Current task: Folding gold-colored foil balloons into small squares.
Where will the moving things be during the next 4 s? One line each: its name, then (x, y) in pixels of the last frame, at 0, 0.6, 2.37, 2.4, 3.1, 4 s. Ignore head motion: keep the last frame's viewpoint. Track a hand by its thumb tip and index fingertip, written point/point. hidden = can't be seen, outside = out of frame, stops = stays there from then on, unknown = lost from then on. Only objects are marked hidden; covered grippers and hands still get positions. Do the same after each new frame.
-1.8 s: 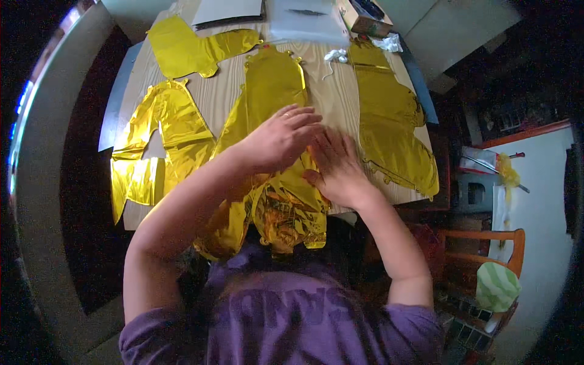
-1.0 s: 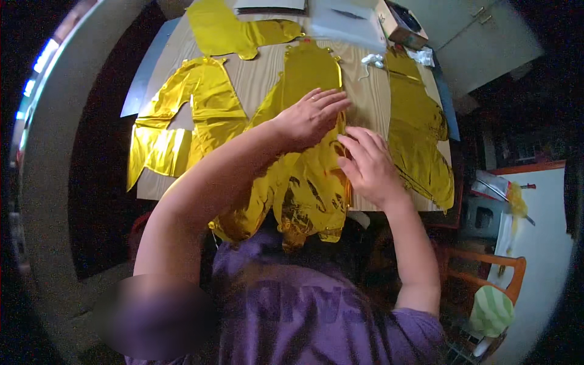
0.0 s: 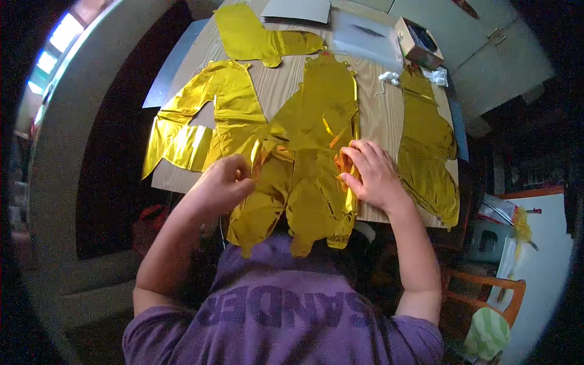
gold foil letter F balloon: (315, 155) (324, 152) (326, 154) (326, 154) (325, 157) (330, 151)
left hand: (251, 183)/(245, 180) (295, 175)/(309, 159) (296, 148)/(303, 134) (296, 147)/(303, 132) (299, 179)/(304, 131) (297, 164)/(302, 127)
right hand: (346, 176)/(348, 149) (346, 176)/(348, 149) (298, 242)/(296, 214) (299, 242)/(296, 215) (344, 197)/(342, 173) (313, 192)/(318, 165)

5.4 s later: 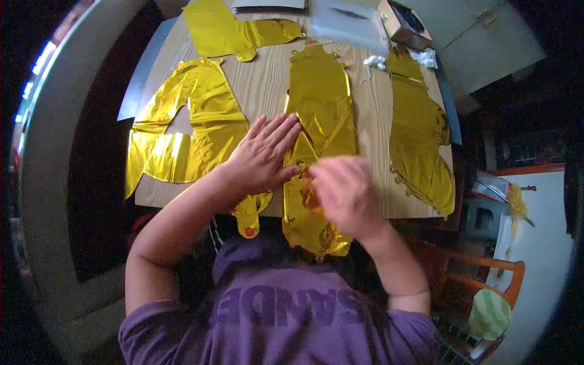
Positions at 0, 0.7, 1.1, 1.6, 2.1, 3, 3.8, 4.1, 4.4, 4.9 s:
gold foil letter F balloon: (319, 148) (319, 147) (323, 142) (326, 130) (320, 129) (321, 109) (325, 95) (325, 95) (324, 198) (326, 211)
FALL packaging card with white back: (269, 4) (269, 4) (269, 4) (269, 4) (269, 4) outside (315, 149) (314, 152) (329, 152) (328, 165)
left hand: (297, 168)/(297, 124) (287, 105)/(281, 73) (303, 156)/(297, 116) unknown
right hand: (317, 183)/(318, 167) (292, 215)/(289, 194) (290, 218)/(285, 196) (290, 217)/(282, 188) (343, 38)/(345, 37) outside (310, 202)/(284, 205) (358, 252)/(356, 230) (358, 216)/(353, 201) (361, 227)/(355, 216)

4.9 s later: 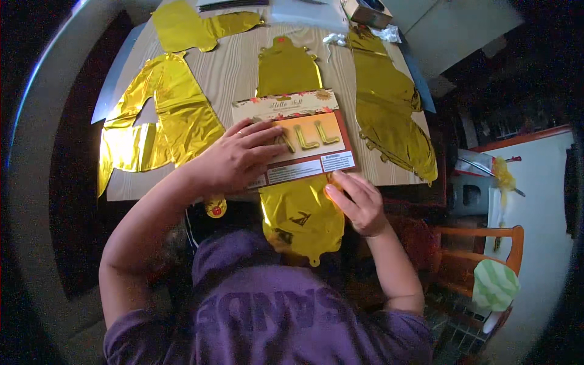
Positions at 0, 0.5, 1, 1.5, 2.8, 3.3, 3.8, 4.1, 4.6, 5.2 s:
gold foil letter F balloon: (297, 187) (299, 190) (300, 167) (295, 156) (291, 121) (302, 122) (302, 118) (304, 114) (309, 118) (296, 129)
FALL packaging card with white back: (292, 137) (296, 138) (291, 140) (293, 147) (292, 134) (299, 139) (300, 138) (299, 141) (300, 140) (290, 151)
left hand: (261, 166)/(284, 148) (258, 181)/(285, 154) (260, 187)/(266, 172) (257, 191)/(271, 170) (259, 144)/(244, 90) (273, 177)/(285, 139) (276, 208)/(289, 158) (296, 181)/(310, 138) (300, 129)/(307, 85) (281, 199)/(296, 167)
right hand: (337, 200)/(329, 188) (338, 186)/(332, 170) (330, 173)/(336, 157) (303, 200)/(304, 184) (325, 181)/(328, 171) (295, 210)/(297, 168) (278, 215)/(291, 172) (274, 220)/(267, 183) (278, 218)/(280, 169) (341, 134)/(349, 117)

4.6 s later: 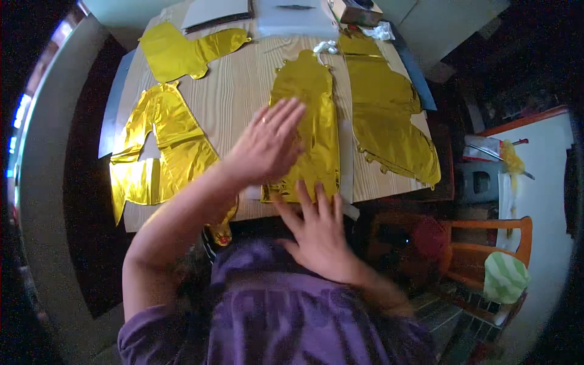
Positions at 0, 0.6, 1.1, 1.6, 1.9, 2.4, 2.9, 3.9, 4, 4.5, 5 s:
gold foil letter F balloon: (307, 135) (295, 148) (296, 157) (294, 142) (299, 146) (300, 145) (303, 145) (304, 152) (306, 153) (302, 188) (306, 203)
FALL packaging card with white back: (299, 161) (293, 168) (340, 139) (306, 173) (309, 183) (309, 183) (309, 183) (312, 183) (313, 184) (304, 225) (304, 239)
left hand: (299, 149)/(300, 105) (288, 217)/(299, 186) (280, 220)/(292, 194) (292, 207)/(300, 180) (302, 224)/(300, 180) (302, 212)/(293, 166) (293, 195)/(301, 153) (284, 205)/(270, 157) (286, 208)/(271, 159) (262, 200)/(225, 156) (268, 218)/(237, 176)
right hand: (287, 236)/(282, 192) (341, 147)/(347, 128) (369, 115)/(366, 117) (346, 139)/(351, 134) (327, 195)/(330, 163) (327, 215)/(319, 180) (294, 244)/(290, 205) (370, 195)/(378, 199) (365, 198)/(371, 197) (354, 240)/(351, 218) (353, 253)/(347, 224)

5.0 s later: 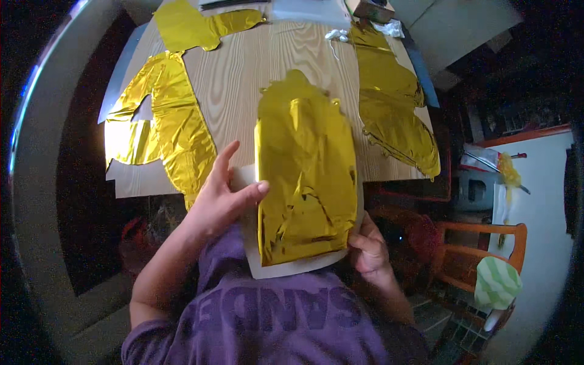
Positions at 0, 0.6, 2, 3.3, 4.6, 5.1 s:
gold foil letter F balloon: (305, 178) (309, 177) (313, 173) (312, 161) (295, 157) (304, 153)
FALL packaging card with white back: (299, 217) (307, 219) (317, 190) (306, 172) (301, 169) (298, 169)
left hand: (263, 187)/(235, 143) (274, 195)/(264, 132) (272, 145)/(260, 147) (316, 178)/(312, 125) (283, 199)/(277, 128) (308, 177)/(295, 126)
right hand: (349, 237)/(345, 208) (347, 200)/(373, 143) (346, 144)/(348, 142) (342, 188)/(346, 186) (299, 167)/(318, 121) (354, 195)/(350, 198)

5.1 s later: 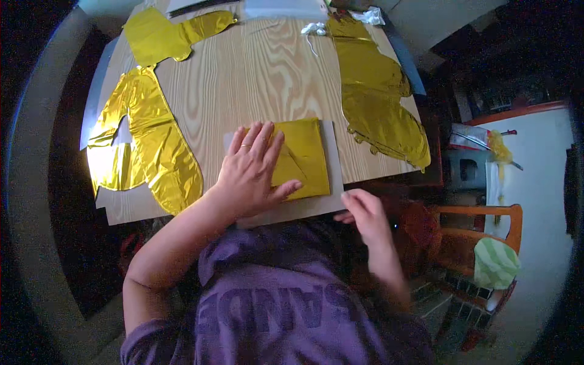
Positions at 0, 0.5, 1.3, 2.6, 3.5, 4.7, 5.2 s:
gold foil letter F balloon: (288, 160) (288, 160) (282, 148) (274, 146) (278, 148) (288, 149) (287, 148)
FALL packaging card with white back: (285, 173) (335, 192) (274, 139) (273, 149) (277, 150) (272, 150) (272, 150)
left hand: (295, 183)/(276, 133) (294, 180)/(278, 129) (280, 161)/(265, 118) (246, 135)/(249, 107) (228, 129)/(231, 118) (273, 165)/(263, 116) (272, 161)/(264, 113)
right hand: (344, 195)/(340, 198) (386, 207)/(380, 202) (333, 149)/(345, 149) (312, 102)/(306, 98) (308, 106)/(306, 106) (309, 105)/(312, 106) (310, 101)/(308, 99)

